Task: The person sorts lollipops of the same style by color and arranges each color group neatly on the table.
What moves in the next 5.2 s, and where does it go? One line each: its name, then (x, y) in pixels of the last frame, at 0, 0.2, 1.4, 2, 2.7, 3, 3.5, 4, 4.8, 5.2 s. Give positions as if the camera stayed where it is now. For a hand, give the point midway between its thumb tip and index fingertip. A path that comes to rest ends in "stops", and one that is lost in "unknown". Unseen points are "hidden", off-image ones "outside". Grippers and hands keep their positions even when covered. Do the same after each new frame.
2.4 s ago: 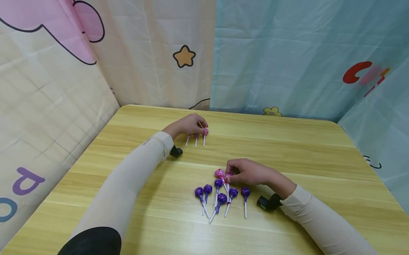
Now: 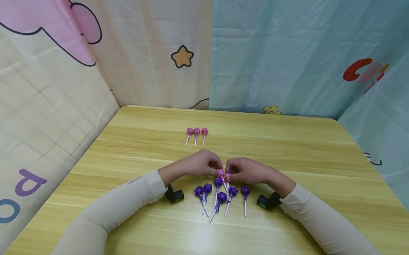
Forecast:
pink lollipop: (228, 181) (228, 181) (231, 168) (225, 155) (216, 142) (214, 139) (211, 136) stops
right hand: (226, 179) (226, 179) (228, 164) (222, 151) (215, 138) (213, 136) (210, 133) stops

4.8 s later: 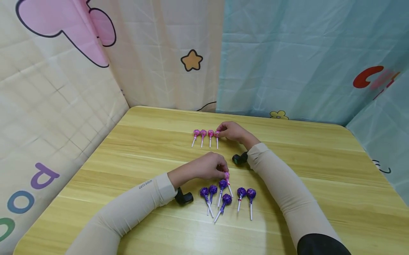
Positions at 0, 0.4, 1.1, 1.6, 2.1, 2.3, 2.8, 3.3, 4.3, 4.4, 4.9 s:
right hand: (216, 134) (216, 135) (216, 134) (217, 133) (219, 134) (220, 138) (228, 146) (233, 157) (245, 183) (245, 185) (247, 196)

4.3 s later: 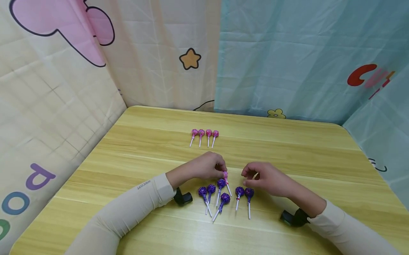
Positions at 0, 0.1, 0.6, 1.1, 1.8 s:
pink lollipop: (226, 179) (226, 179) (227, 178) (226, 179) (225, 167)
left hand: (223, 177) (223, 177) (224, 177) (224, 177) (223, 164)
right hand: (242, 182) (243, 184) (245, 195) stops

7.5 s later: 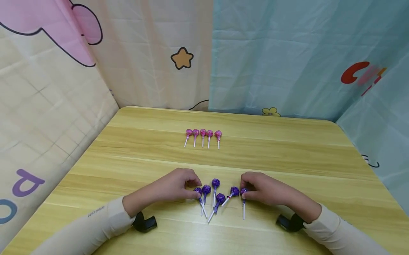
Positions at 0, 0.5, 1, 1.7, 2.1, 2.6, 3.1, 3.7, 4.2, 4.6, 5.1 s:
purple lollipop: (244, 198) (245, 197) (241, 182) (221, 164) (209, 158) (196, 150) (187, 147) (181, 152) stops
right hand: (242, 195) (243, 194) (238, 178) (218, 160) (206, 153) (193, 145) (186, 142) (179, 147) (178, 148) (178, 147) (182, 144)

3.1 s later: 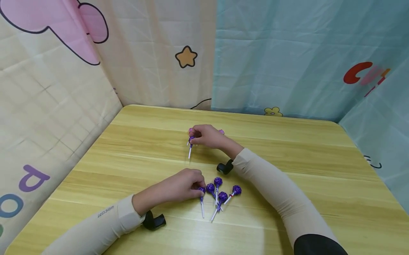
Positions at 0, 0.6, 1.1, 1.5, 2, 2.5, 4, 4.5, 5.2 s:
right hand: (189, 140) (182, 146) (182, 146) (182, 146) (185, 142) (193, 144) (229, 179) (234, 191) (234, 194)

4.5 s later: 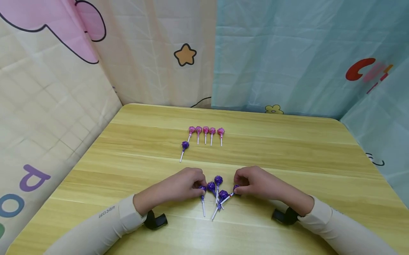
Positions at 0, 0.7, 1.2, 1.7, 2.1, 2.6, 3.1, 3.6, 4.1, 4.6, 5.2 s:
purple lollipop: (203, 196) (202, 195) (202, 195) (195, 172) (194, 150) (196, 147) (196, 148) stops
left hand: (202, 193) (202, 193) (201, 192) (195, 168) (194, 147) (197, 144) (196, 146) stops

